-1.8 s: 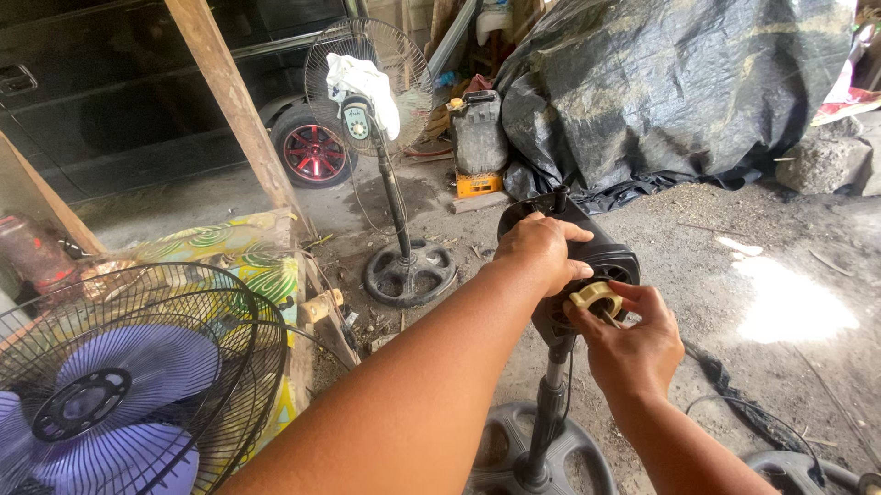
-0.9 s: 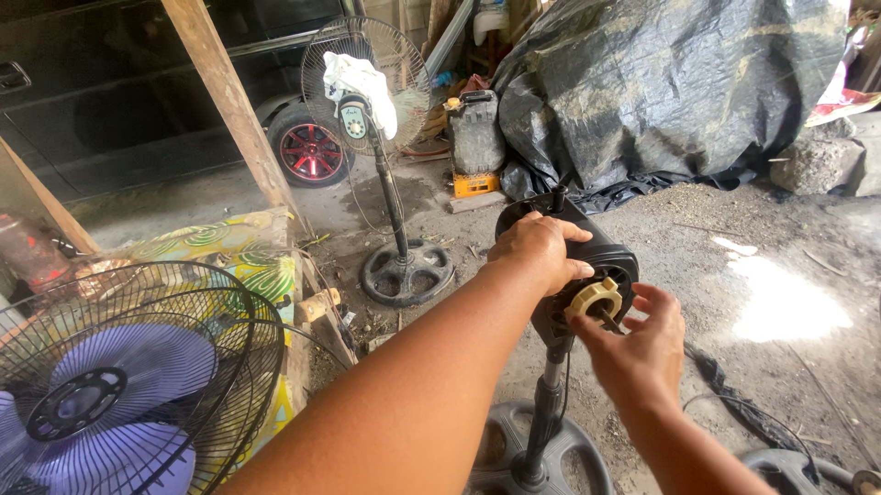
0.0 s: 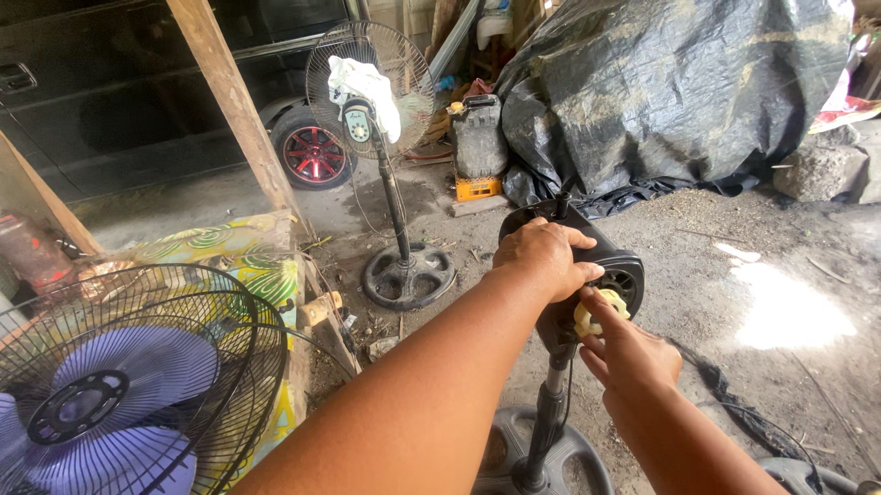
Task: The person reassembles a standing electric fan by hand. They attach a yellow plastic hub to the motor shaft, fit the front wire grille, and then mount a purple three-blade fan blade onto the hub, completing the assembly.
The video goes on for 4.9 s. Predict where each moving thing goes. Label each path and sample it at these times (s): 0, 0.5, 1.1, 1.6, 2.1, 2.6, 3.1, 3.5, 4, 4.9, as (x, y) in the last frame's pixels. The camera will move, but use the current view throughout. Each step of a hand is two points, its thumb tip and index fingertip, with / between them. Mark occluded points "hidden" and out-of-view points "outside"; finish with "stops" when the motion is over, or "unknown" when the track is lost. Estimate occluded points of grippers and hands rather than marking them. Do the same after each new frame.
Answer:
right hand: (589, 295)/(596, 318) (575, 324)/(628, 333) (575, 314)/(626, 315) (610, 289)/(607, 318) (653, 314)/(640, 336) (579, 316)/(624, 334) (577, 317)/(627, 318) (585, 310)/(620, 332) (622, 292)/(599, 337) (577, 309)/(617, 354)

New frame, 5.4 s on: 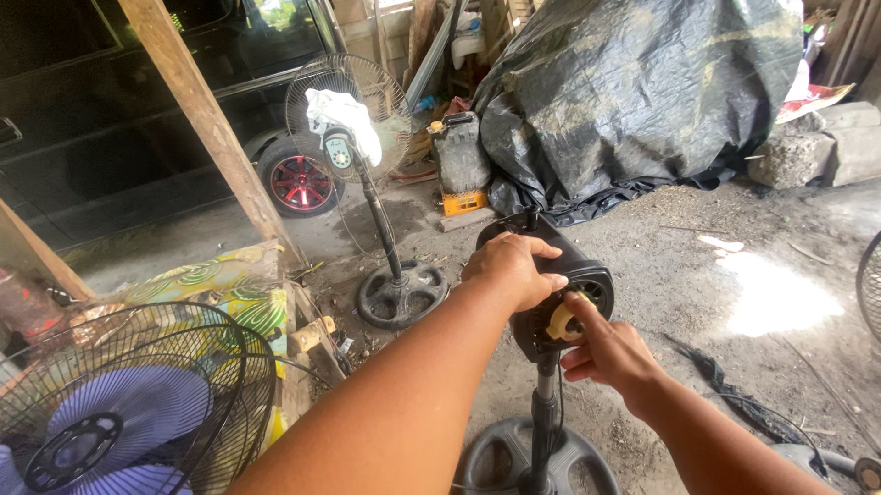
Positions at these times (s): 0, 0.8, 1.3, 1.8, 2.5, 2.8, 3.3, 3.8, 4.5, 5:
right hand: (577, 297)/(565, 347) (548, 329)/(600, 323) (546, 328)/(588, 349) (560, 310)/(562, 355) (543, 328)/(595, 337) (544, 331)/(602, 346) (539, 334)/(599, 343) (557, 303)/(570, 356) (583, 301)/(577, 321) (554, 315)/(593, 355)

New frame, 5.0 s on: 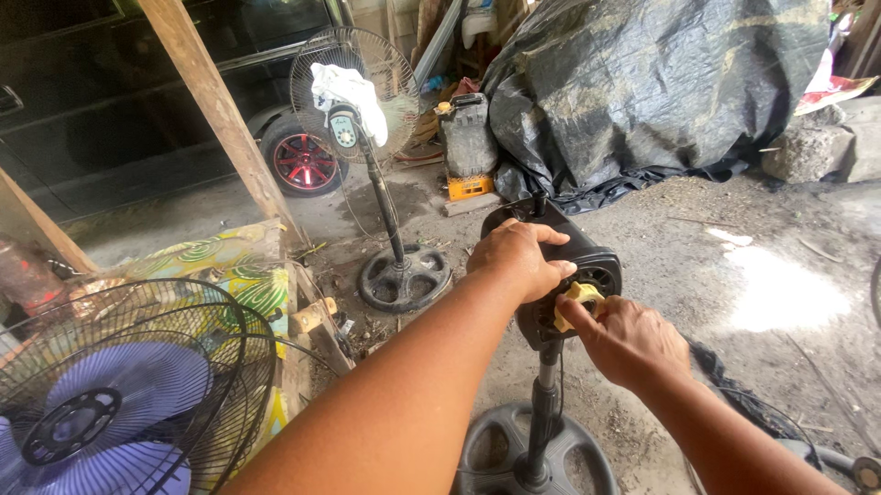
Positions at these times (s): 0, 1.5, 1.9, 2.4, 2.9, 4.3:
right hand: (561, 306)/(599, 348) (579, 314)/(614, 326) (554, 307)/(603, 328) (572, 300)/(593, 334) (595, 282)/(591, 339) (557, 322)/(589, 285)

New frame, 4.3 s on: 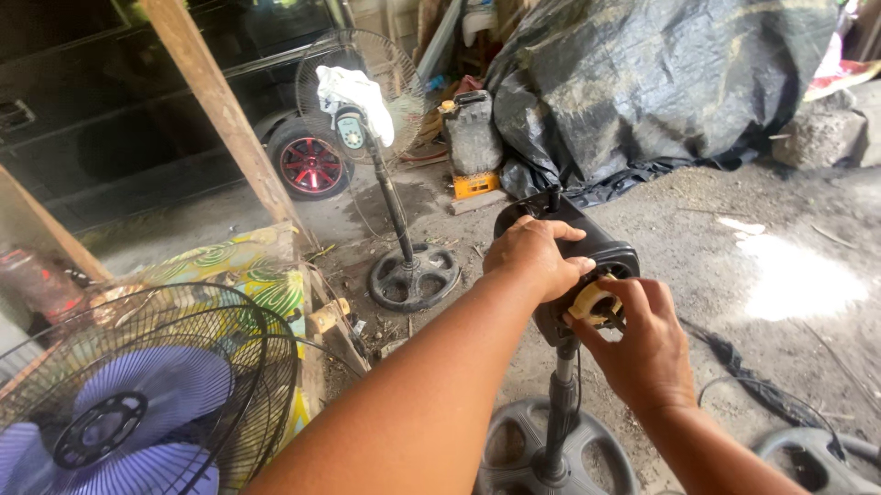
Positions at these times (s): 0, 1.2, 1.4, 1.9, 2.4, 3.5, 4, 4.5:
yellow plastic hub: (596, 304) (590, 297) (585, 292) (613, 324) stops
left hand: (592, 267)/(576, 239) (589, 268)/(575, 241) (575, 277)/(569, 232) (566, 325)/(547, 256) (546, 338)/(512, 286) (539, 282)/(508, 274) (543, 313)/(500, 294) (512, 296)/(509, 295)
right hand: (575, 318)/(606, 280) (577, 319)/(616, 281) (569, 310)/(604, 263) (617, 320)/(632, 266) (640, 362)/(625, 357) (624, 326)/(626, 274) (633, 341)/(608, 356) (587, 337)/(562, 361)

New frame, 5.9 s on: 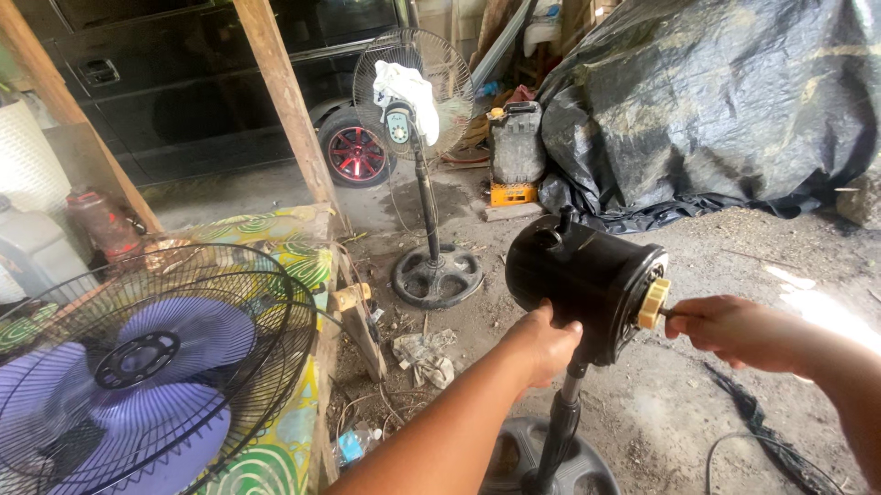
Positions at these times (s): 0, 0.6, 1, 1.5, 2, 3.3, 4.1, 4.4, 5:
yellow plastic hub: (654, 302) (655, 322) (634, 323) (621, 318) stops
black standing fan with bare motor head: (584, 286) (598, 289) (608, 282) (614, 277) (618, 279) (613, 273) stops
left hand: (575, 327)/(543, 303) (591, 287)/(553, 279) (602, 274)/(547, 260) (595, 271)/(561, 249) (614, 289)/(632, 258) (608, 284)/(624, 253) (606, 283)/(624, 251) (607, 283)/(625, 251) (566, 316)/(556, 295)
right hand: (682, 336)/(671, 333) (680, 367)/(665, 371) (637, 350)/(632, 376) (625, 336)/(598, 355) (623, 320)/(618, 337) (592, 317)/(646, 342) (658, 356)/(663, 353) (675, 367)/(673, 354) (681, 380)/(666, 382)

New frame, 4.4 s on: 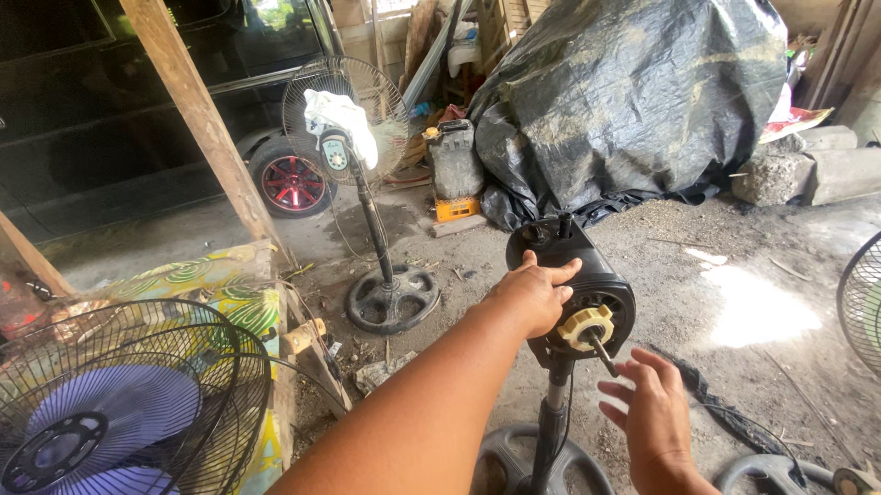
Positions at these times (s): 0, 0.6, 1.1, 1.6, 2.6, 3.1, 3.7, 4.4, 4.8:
left hand: (566, 292)/(578, 259) (531, 329)/(519, 309) (526, 355)/(518, 321) (568, 295)/(569, 265) (555, 300)/(567, 263) stops
right hand: (638, 366)/(634, 352) (645, 376)/(630, 379) (632, 359)/(636, 315) (575, 317)/(600, 366) (601, 304)/(563, 342) (566, 345)/(620, 342) (564, 335)/(603, 313) (573, 327)/(622, 318) (573, 317)/(618, 316)

